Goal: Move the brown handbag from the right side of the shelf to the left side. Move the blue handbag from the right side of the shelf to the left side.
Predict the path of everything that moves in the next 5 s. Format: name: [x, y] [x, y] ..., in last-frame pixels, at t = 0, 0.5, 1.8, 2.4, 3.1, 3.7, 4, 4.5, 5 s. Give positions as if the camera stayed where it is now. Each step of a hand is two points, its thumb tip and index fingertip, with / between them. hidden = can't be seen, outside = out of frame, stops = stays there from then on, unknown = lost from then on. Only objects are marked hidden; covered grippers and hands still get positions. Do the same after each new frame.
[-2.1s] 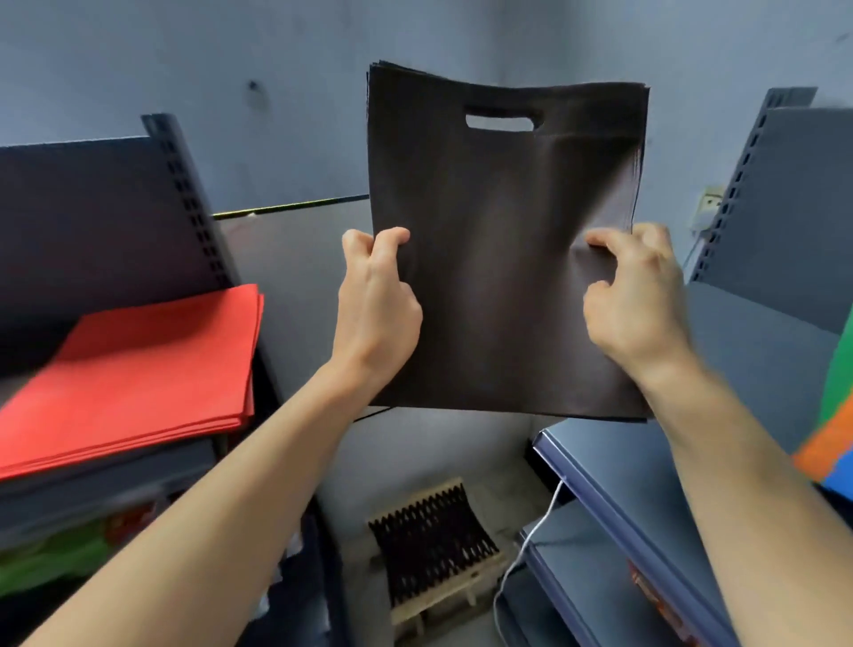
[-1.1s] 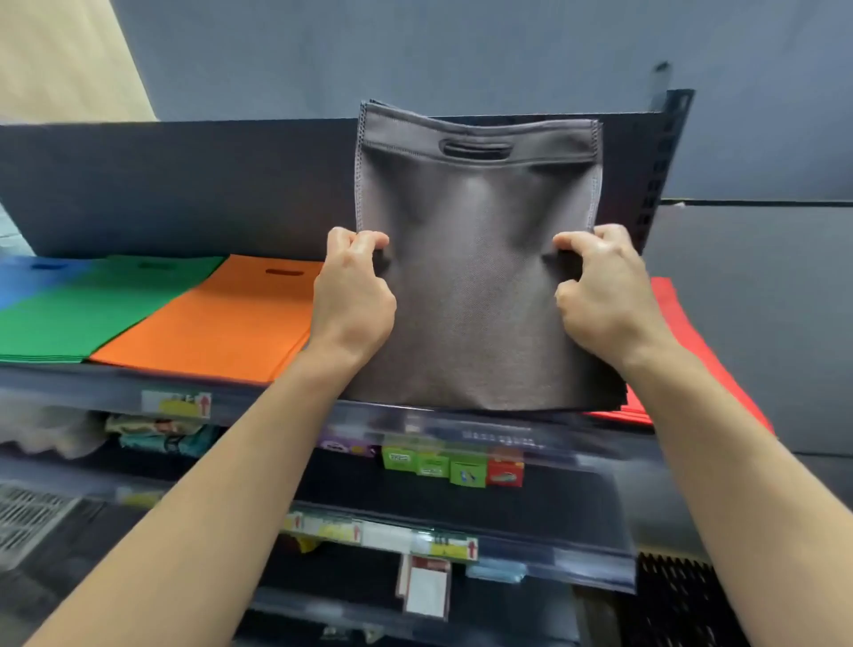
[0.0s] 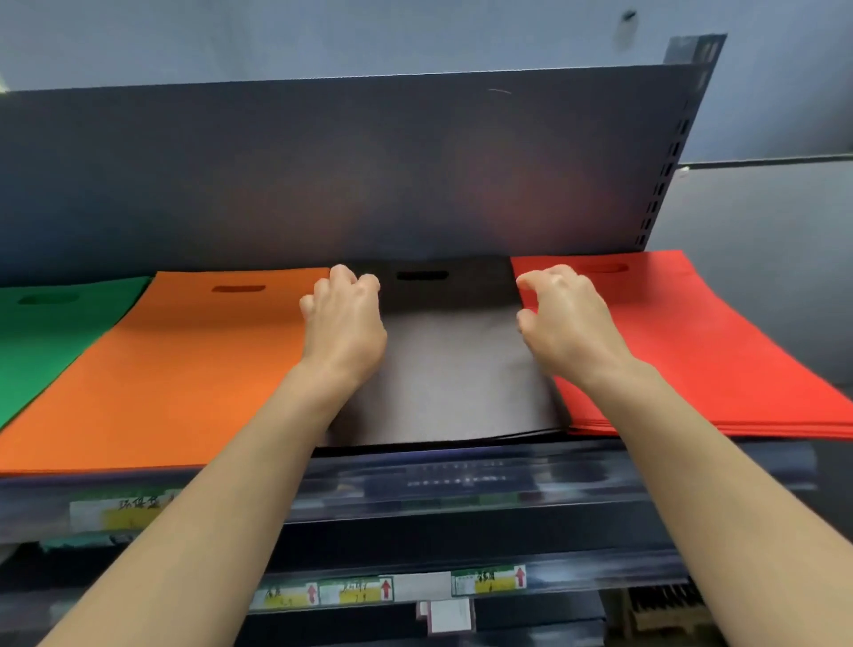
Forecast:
left hand: [355, 310]/[367, 287] outside unknown
right hand: [536, 306]/[525, 283] outside unknown

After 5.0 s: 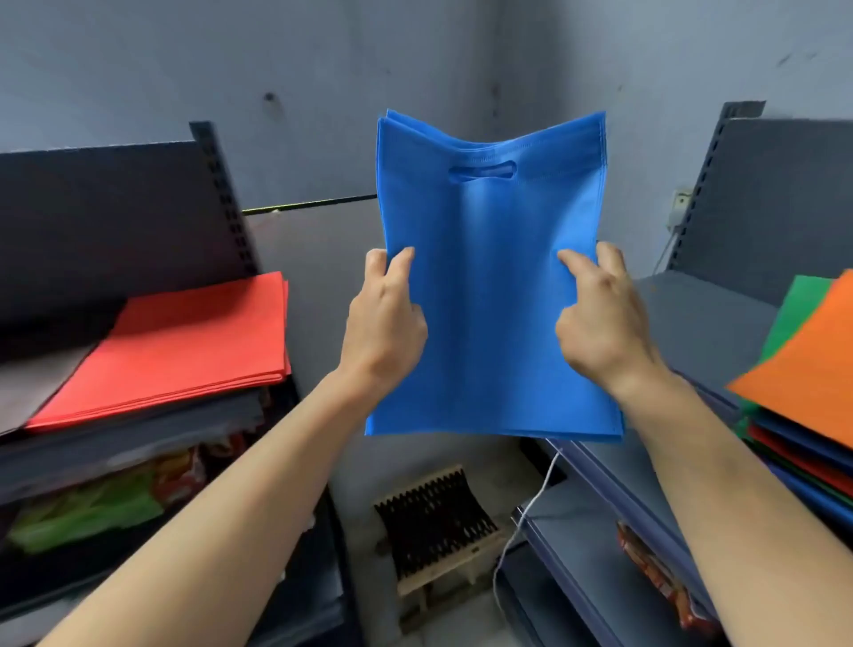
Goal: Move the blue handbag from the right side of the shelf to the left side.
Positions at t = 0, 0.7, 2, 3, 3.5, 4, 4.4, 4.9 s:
blue fabric handbags: [489, 287] outside hidden hidden outside hidden hidden hidden
left hand: [395, 300]/[403, 244] outside unknown
right hand: [586, 308]/[564, 260] [29, 319]/[9, 245] outside outside outside outside outside outside

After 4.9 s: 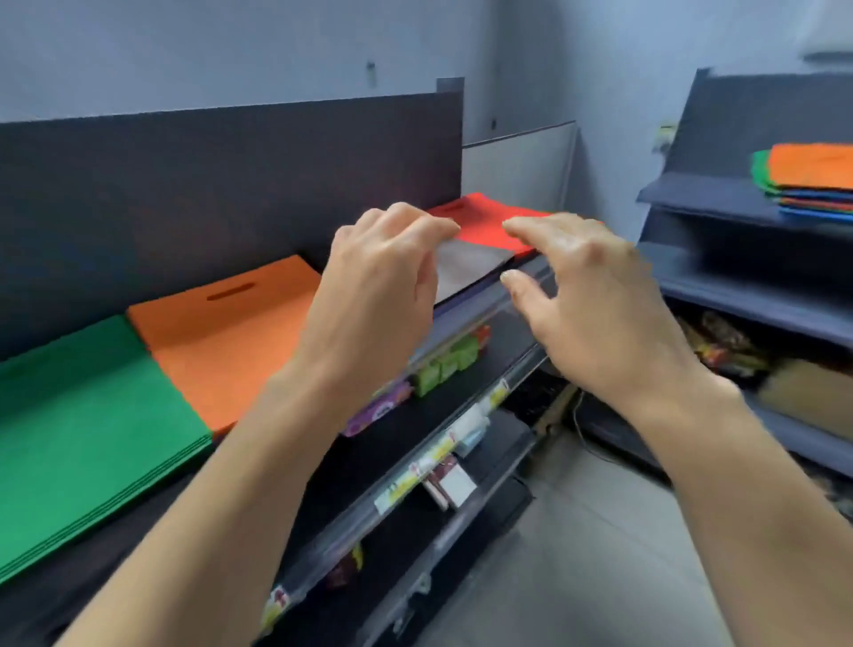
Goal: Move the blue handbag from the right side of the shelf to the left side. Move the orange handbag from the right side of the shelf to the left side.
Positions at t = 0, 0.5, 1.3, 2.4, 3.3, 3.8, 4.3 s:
orange fabric handbags: [813, 164] [813, 164] [813, 164] [813, 164] [852, 176] outside outside
left hand: [418, 249]/[449, 228] [734, 220]/[766, 209] [818, 157]/[840, 151] [832, 162]/[833, 156] [825, 181]/[788, 180] [826, 180]/[820, 169] [816, 178]/[809, 173]
right hand: [503, 274]/[500, 226] [840, 254]/[844, 222] outside outside outside outside outside

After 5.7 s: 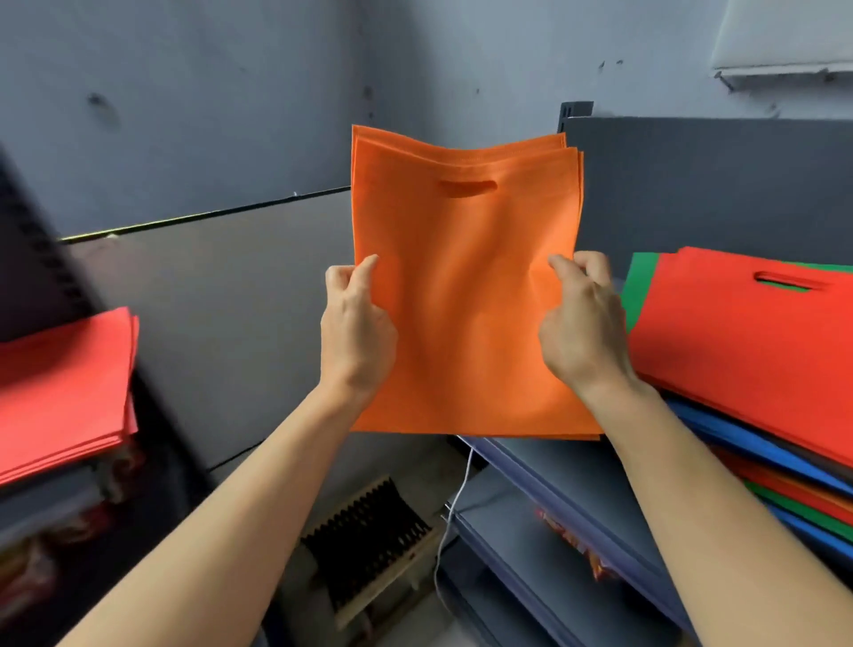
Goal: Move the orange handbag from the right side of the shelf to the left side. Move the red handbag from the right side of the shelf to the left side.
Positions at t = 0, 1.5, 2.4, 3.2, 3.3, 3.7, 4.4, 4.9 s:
orange fabric handbags: [467, 293] outside outside outside outside outside hidden hidden
right hand: [571, 308]/[556, 252] outside outside outside outside outside [382, 593]/[457, 499] [766, 364]/[826, 304]

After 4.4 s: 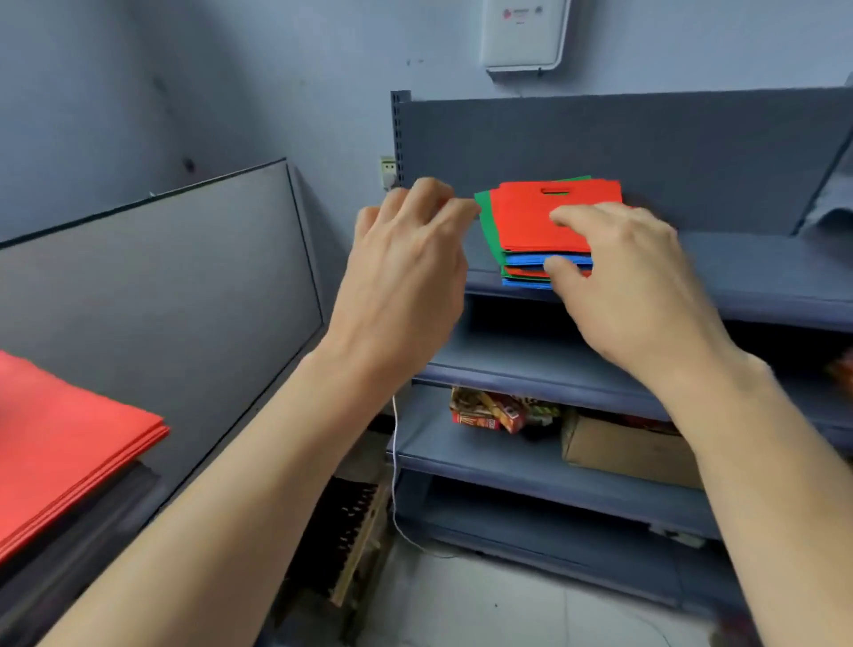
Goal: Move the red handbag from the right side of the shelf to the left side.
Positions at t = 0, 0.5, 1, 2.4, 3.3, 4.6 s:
red fabric handbags: [544, 217] [544, 217] [544, 217] [577, 234] [510, 248] [174, 295]
left hand: [436, 244]/[462, 214] [492, 178]/[510, 162] [525, 211]/[521, 193] [529, 229]/[543, 220] [468, 229]/[470, 216] [181, 290]/[134, 238]
right hand: [556, 254]/[559, 223] [596, 187]/[604, 161] [611, 213]/[621, 197] [588, 239]/[610, 228] [544, 230]/[568, 217] [334, 227]/[299, 203]

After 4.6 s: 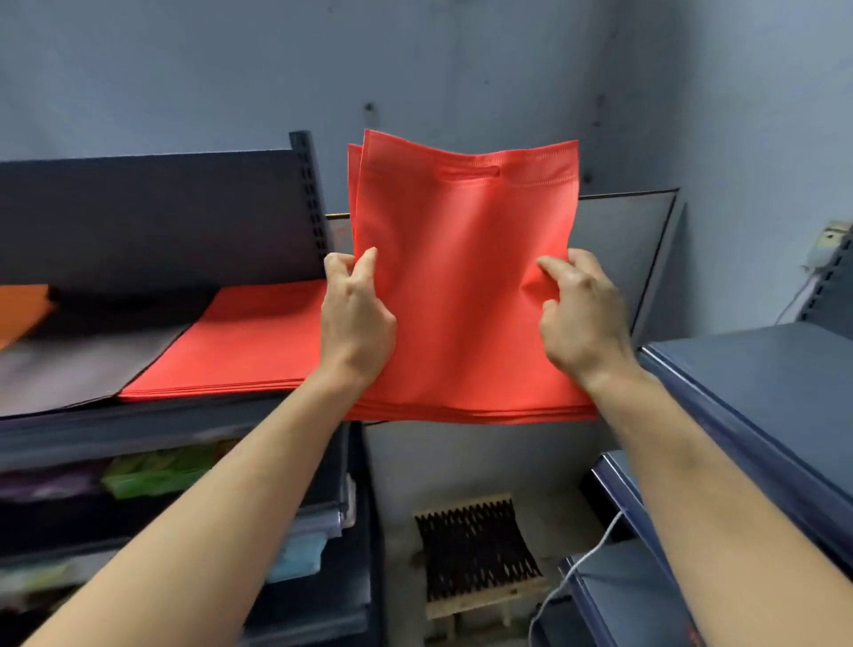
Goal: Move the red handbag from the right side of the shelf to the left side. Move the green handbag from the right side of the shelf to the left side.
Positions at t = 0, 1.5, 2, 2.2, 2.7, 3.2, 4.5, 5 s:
red fabric handbags: [467, 287] [333, 354] stops
left hand: [359, 299]/[364, 244] [271, 272]/[289, 249] [652, 306]/[704, 273] outside outside outside outside [805, 346]/outside
right hand: [557, 303]/[539, 259] [336, 278]/[348, 261] [811, 375]/[838, 337] outside unknown

